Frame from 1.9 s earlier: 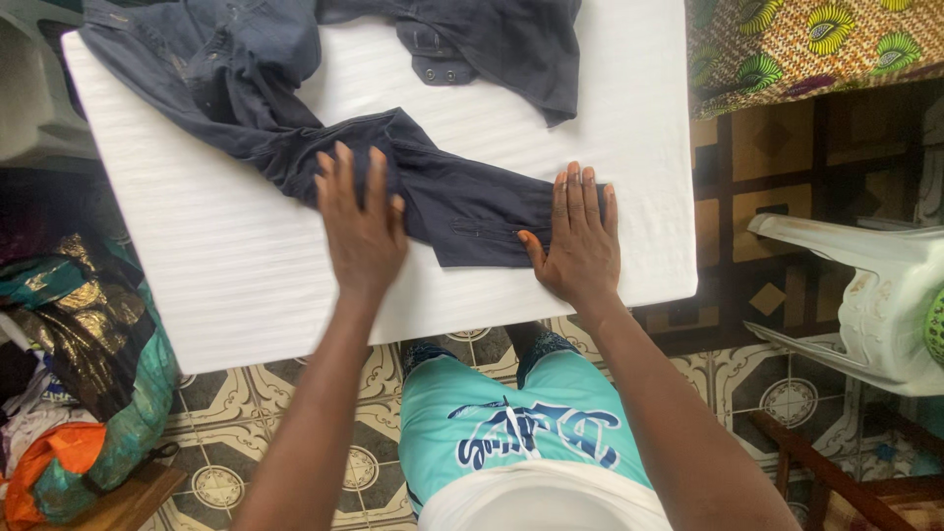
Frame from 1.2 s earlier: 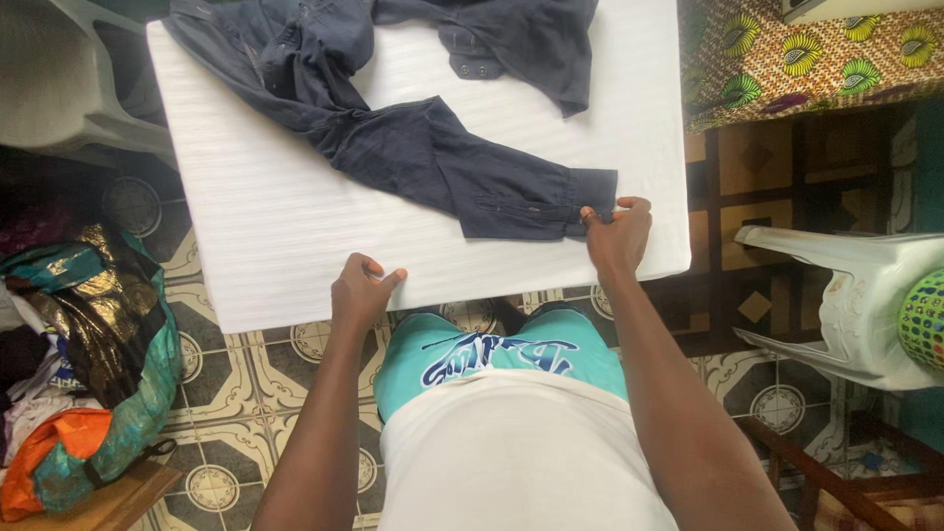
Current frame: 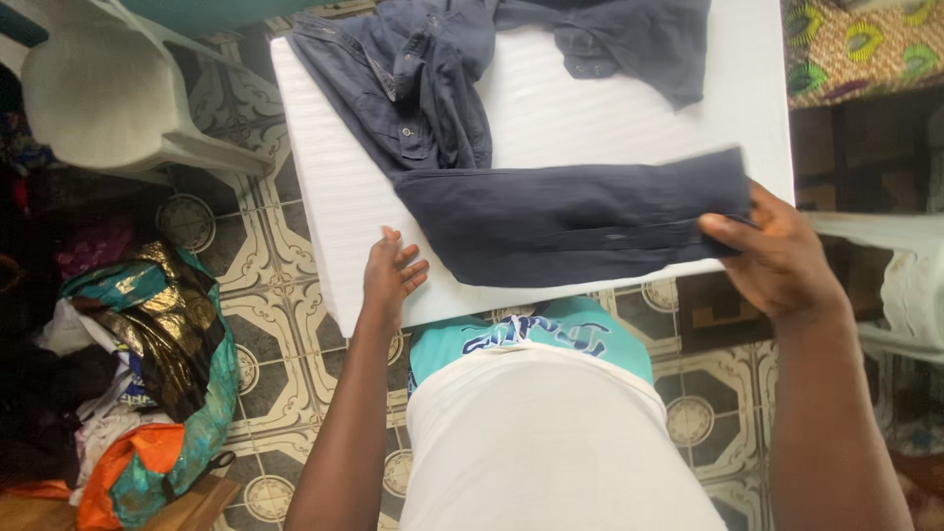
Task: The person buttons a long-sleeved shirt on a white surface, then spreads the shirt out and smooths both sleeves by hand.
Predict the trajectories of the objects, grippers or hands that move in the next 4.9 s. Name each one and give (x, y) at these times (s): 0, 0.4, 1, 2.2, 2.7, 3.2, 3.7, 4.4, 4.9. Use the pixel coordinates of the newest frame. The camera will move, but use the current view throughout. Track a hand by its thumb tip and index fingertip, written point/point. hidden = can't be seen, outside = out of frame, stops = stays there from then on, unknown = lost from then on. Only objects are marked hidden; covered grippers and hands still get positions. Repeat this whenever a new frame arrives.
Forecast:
navy blue long-sleeved shirt: (450, 125) (437, 134) (445, 127) (450, 123) (436, 127) (435, 126) (439, 110) (417, 76) (425, 91)
left hand: (385, 233)/(398, 236) (449, 237)/(433, 238) (510, 264)/(486, 165) (469, 245)/(445, 234) (467, 243)/(446, 261) (469, 237)/(447, 255) (470, 237)/(448, 253) (322, 276)/(315, 291) (445, 250)/(435, 257)
right hand: (707, 222)/(699, 181) (671, 199)/(686, 185) (569, 250)/(606, 172) (588, 218)/(600, 205) (588, 224)/(609, 225) (655, 418)/(677, 421) (566, 368)/(588, 362) (627, 138)/(632, 134) (440, 111)/(457, 81)

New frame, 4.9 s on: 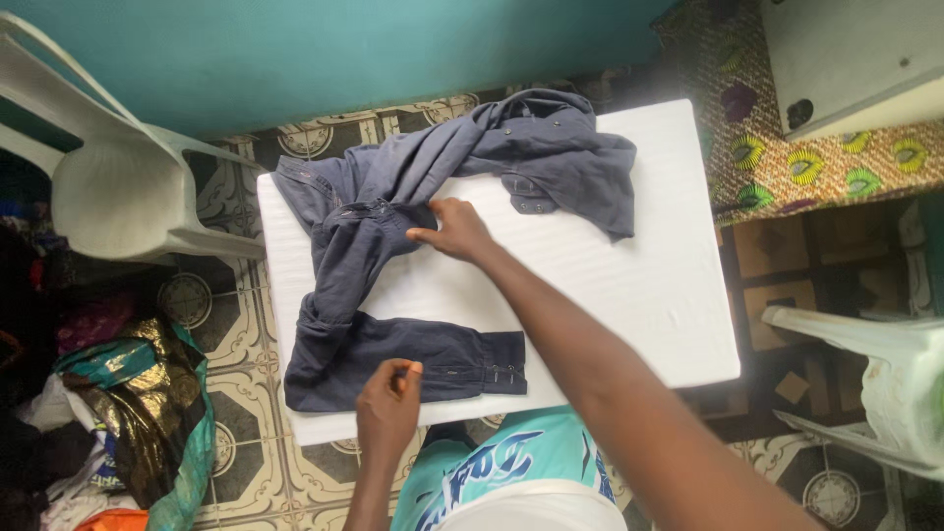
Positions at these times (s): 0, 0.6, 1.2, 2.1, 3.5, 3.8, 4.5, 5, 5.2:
navy blue long-sleeved shirt: (401, 214) (438, 259) (443, 260) (453, 261) (456, 250) (459, 285) (460, 273) (463, 255) (464, 254)
left hand: (410, 364)/(402, 369) (390, 377)/(406, 383) (344, 377)/(366, 336) (484, 393)/(455, 320) (356, 340)/(356, 331) (421, 364)/(429, 351) (416, 320)/(413, 299) (426, 299)/(423, 270) (427, 297)/(424, 266)
right hand: (414, 232)/(432, 204) (442, 419)/(443, 404) (474, 264)/(451, 274) (486, 349)/(471, 364) (722, 220)/(721, 203) (626, 333)/(648, 288) (467, 310)/(456, 288) (471, 279)/(467, 257) (467, 287)/(465, 269)

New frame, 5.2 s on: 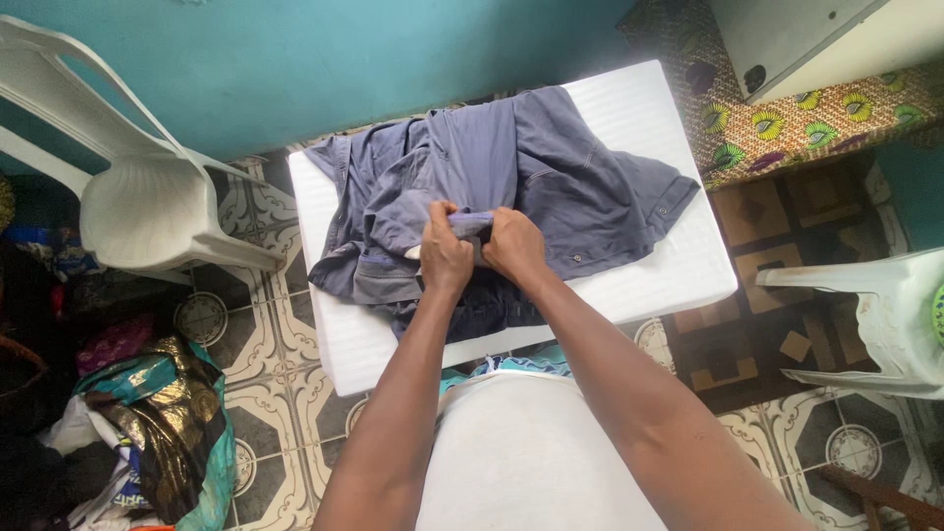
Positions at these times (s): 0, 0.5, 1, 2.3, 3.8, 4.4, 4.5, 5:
left hand: (456, 238)/(452, 210) (472, 245)/(470, 219) (491, 243)/(487, 222) (491, 240)/(483, 226) (451, 244)/(444, 223) (460, 247)/(450, 224) (459, 236)/(443, 222) (470, 246)/(467, 223)
right hand: (491, 233)/(488, 217) (506, 236)/(507, 222) (498, 237)/(502, 216) (516, 234)/(511, 214) (485, 241)/(484, 223) (494, 232)/(488, 209) (489, 238)/(485, 215) (504, 235)/(499, 214)

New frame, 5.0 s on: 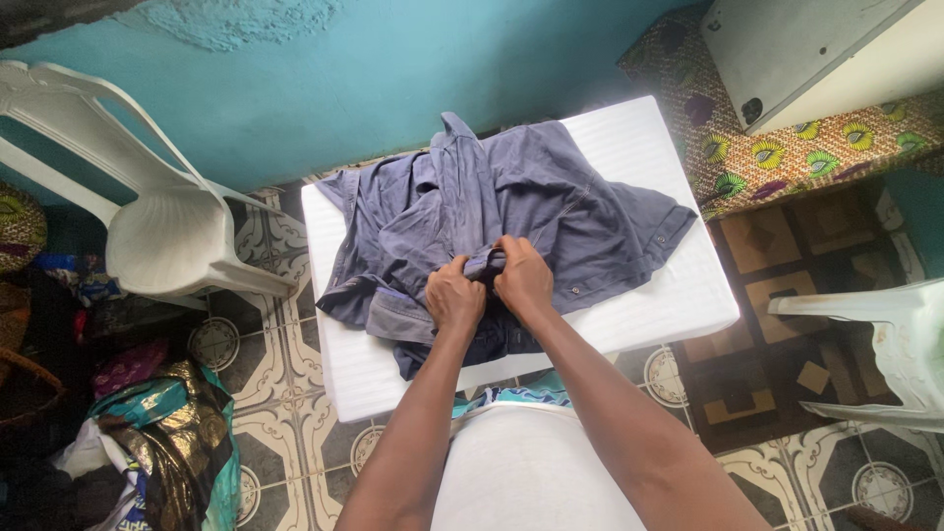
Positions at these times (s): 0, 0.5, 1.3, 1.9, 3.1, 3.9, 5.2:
left hand: (472, 278)/(469, 256) (466, 273)/(456, 254) (468, 271)/(457, 254) (463, 279)/(460, 255) (452, 272)/(444, 258) (460, 276)/(450, 254) (452, 264)/(444, 256)
right hand: (505, 268)/(500, 248) (496, 267)/(494, 250) (498, 266)/(497, 250) (500, 272)/(500, 255) (489, 275)/(490, 265) (489, 272)/(488, 243) (489, 276)/(486, 260)

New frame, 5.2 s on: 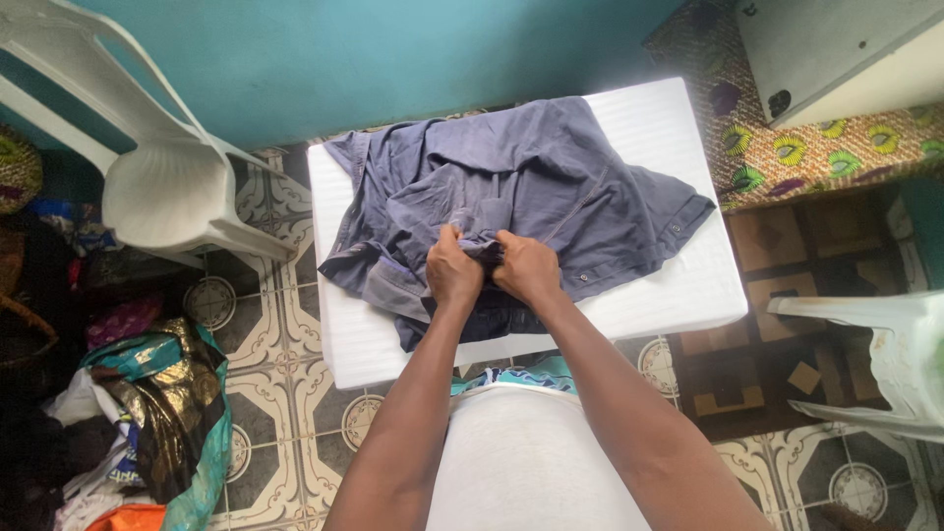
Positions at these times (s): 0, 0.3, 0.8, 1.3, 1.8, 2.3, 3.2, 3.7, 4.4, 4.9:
navy blue long-sleeved shirt: (499, 209) (498, 204) (502, 212) (507, 217) (508, 209) (504, 209) (486, 217) (480, 222) (439, 228) (448, 229)
left hand: (467, 242)/(459, 233) (474, 250)/(472, 230) (481, 247)/(468, 231) (474, 246)/(465, 237) (480, 253)/(481, 228) (462, 230)/(465, 219) (439, 210)/(479, 225) (466, 225)/(485, 234) (293, 214)/(313, 219) (272, 215)/(278, 236)
right hand: (503, 257)/(502, 240) (512, 234)/(518, 227) (511, 251)/(510, 235) (503, 257)/(500, 233) (525, 237)/(525, 215) (502, 244)/(495, 224) (489, 236)/(482, 230) (540, 204)/(529, 207) (743, 190)/(736, 189) (826, 189)/(824, 189)

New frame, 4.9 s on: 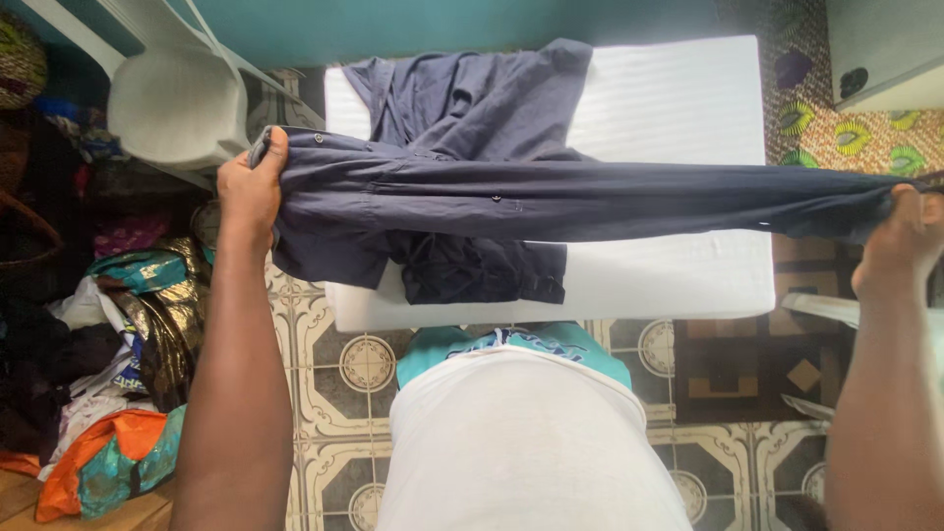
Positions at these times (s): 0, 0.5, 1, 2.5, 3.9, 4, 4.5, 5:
navy blue long-sleeved shirt: (472, 180) (470, 196) (474, 201) (474, 206) (412, 112) (422, 118) (428, 185) (457, 176)
left hand: (282, 138)/(286, 162) (414, 242)/(401, 247) (400, 257)/(402, 282) (408, 258)/(414, 292) outside/(244, 10) (194, 38)/(233, 50) (375, 276)/(376, 287) (531, 263)/(521, 252)
right hand: (891, 191)/(889, 191) (744, 257)/(760, 254) (753, 240)/(734, 265) (770, 292)/(758, 289) outside (940, 93)/(932, 81) (752, 293)/(745, 285) (719, 226)/(741, 210)

